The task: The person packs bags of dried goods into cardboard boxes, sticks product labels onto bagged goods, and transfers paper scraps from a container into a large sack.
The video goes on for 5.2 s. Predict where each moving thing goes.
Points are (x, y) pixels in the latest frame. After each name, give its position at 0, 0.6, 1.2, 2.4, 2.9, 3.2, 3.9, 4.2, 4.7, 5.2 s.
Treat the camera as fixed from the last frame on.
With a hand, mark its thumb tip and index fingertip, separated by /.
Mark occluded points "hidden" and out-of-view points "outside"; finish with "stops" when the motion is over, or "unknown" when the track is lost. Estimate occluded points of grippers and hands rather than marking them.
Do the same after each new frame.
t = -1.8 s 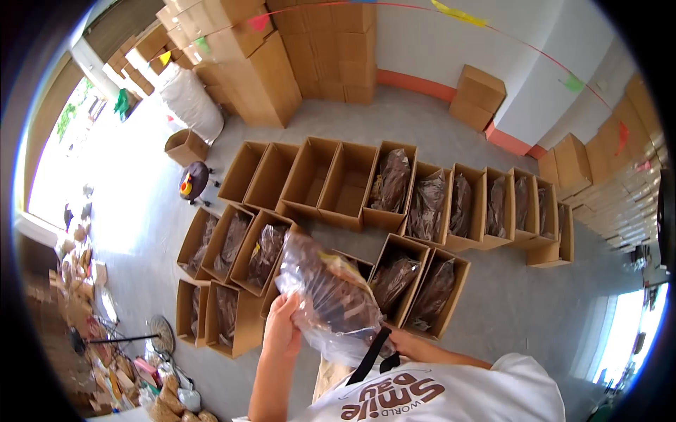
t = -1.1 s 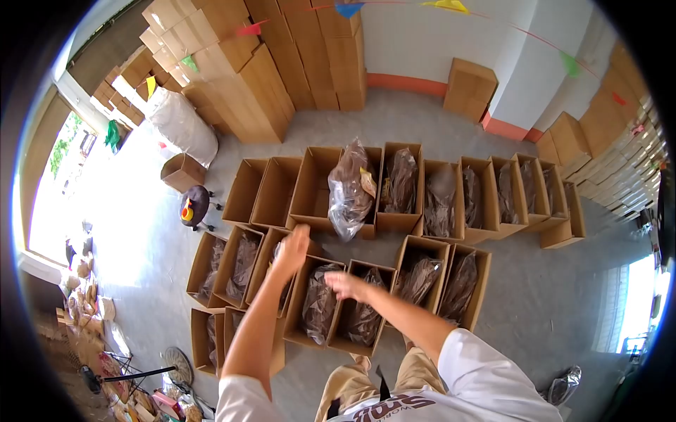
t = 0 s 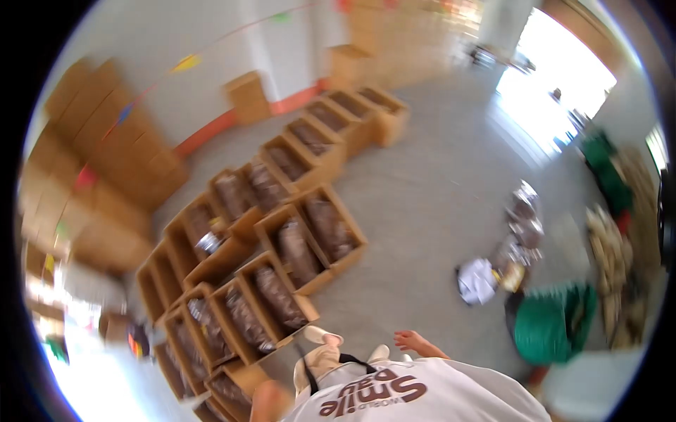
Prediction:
left hand: (270, 384)/(270, 382) (343, 312)/(341, 308) (393, 310)/(391, 308) (383, 399)/(381, 395) (362, 397)/(362, 396) (354, 365)/(351, 360) (403, 294)/(402, 291) (410, 256)/(409, 255) (429, 183)/(428, 183) (423, 204)/(421, 204)
right hand: (398, 339)/(396, 336) (457, 390)/(455, 389) (485, 360)/(480, 361) (483, 327)/(479, 325) (486, 334)/(482, 333) (490, 344)/(487, 343) (518, 303)/(513, 304) (510, 318)/(507, 320) (517, 272)/(514, 275) (510, 278)/(508, 281)

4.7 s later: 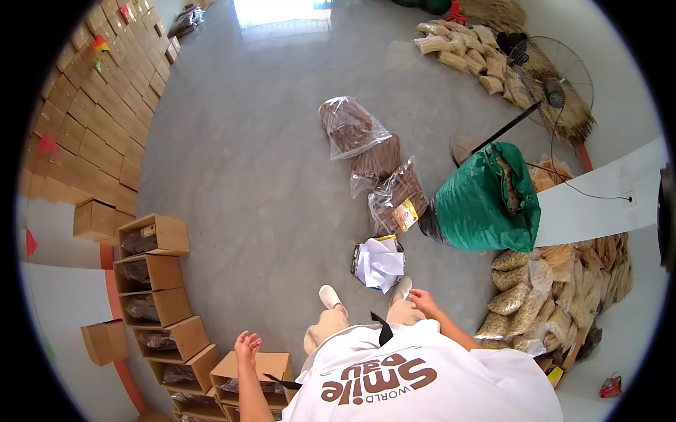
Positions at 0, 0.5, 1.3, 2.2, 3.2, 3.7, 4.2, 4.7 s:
clear bag of brown dried noodles with yellow label: (397, 202) (397, 202) (395, 197) (402, 206) (311, 353) (392, 420) outside outside
left hand: (248, 337)/(247, 332) (268, 353)/(267, 350) (336, 362)/(334, 361) (356, 371)/(353, 371) (337, 365)/(332, 361) outside outside outside
right hand: (410, 295)/(410, 292) (409, 294)/(408, 291) (376, 201)/(375, 196) (408, 203)/(409, 206) (356, 350)/(365, 349) outside outside (333, 383)/(337, 383)

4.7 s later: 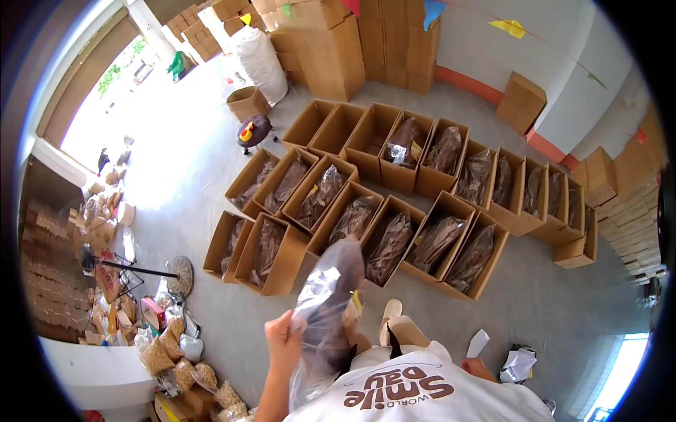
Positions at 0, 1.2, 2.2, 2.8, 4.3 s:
clear bag of brown dried noodles with yellow label: (327, 311) (367, 117) (381, 139) (381, 139) hidden
left hand: (299, 326)/(298, 327) (338, 103)/(341, 104) (285, 247)/(287, 250) (290, 296)/(292, 298) (355, 285)/(355, 281)
right hand: (461, 358)/(459, 361) (341, 377)/(338, 376) (364, 363)/(363, 359) (353, 378)/(351, 376) (363, 303)/(361, 300)

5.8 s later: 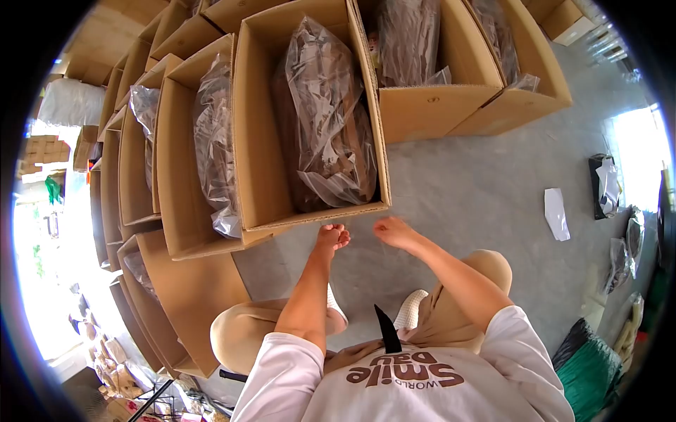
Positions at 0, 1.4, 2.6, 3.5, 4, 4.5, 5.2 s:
left hand: (341, 227)/(342, 228) (328, 219)/(332, 213) (254, 326)/(249, 313) (243, 293)/(256, 290) (247, 304)/(256, 295) (548, 410)/(552, 385) (648, 172)/(642, 171)
right hand: (378, 232)/(378, 229) (350, 222)/(343, 222) (481, 251)/(478, 228) (490, 352)/(481, 332) (492, 377)/(490, 372) (533, 416)/(532, 401) outside

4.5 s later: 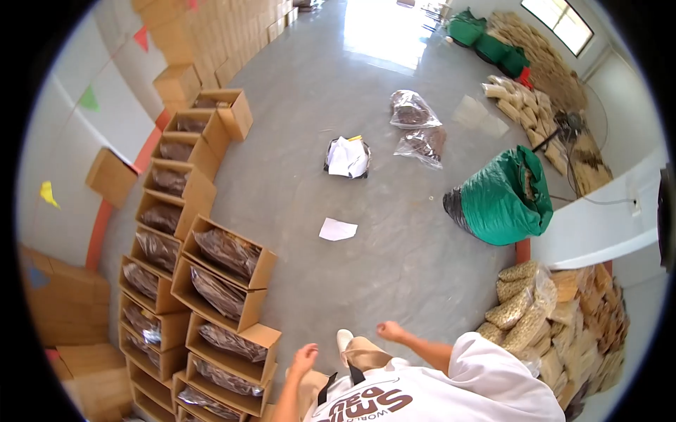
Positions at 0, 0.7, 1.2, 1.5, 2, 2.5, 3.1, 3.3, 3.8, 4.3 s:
left hand: (316, 352)/(316, 345) (272, 287)/(273, 285) (328, 183)/(325, 182) (346, 213)/(341, 216) (359, 170)/(355, 173) (395, 156)/(393, 158) (410, 156)/(411, 159) (377, 142)/(376, 143) (356, 137)/(355, 134) (349, 137)/(351, 136)
right hand: (377, 332)/(376, 326) (444, 303)/(442, 304) (451, 239)/(448, 241) (468, 184)/(465, 186) (442, 174)/(444, 180) (456, 141)/(452, 145) (432, 150)/(429, 151) (398, 139)/(398, 139) (394, 126)/(394, 114) (405, 128)/(403, 118)

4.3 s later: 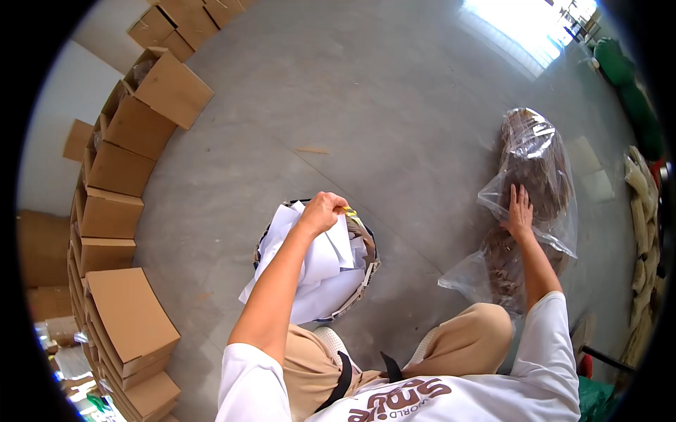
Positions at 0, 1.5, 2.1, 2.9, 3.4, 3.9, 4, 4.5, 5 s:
unlabeled clear bag of brown dried noodles: (533, 174) (462, 221) (454, 224) stops
yellow and brown product label: (349, 213) (361, 217) (365, 221) (380, 229) (399, 236) (405, 259) (399, 249) (410, 253) (412, 253)
left hand: (336, 211)/(346, 206) (341, 205)/(352, 201) (336, 207)/(342, 201) (381, 183)/(381, 187) (387, 192)/(380, 195) (398, 210)/(397, 212) (398, 212)/(399, 214) (408, 219)/(411, 219) (415, 219)/(418, 221)
right hand: (508, 220)/(516, 192) (436, 295)/(434, 291) (380, 227)/(388, 224) (420, 206)/(415, 192) (419, 207)/(417, 194) (412, 222)/(407, 206) (419, 218)/(412, 212) (421, 224)/(420, 223) (417, 222)/(423, 219)

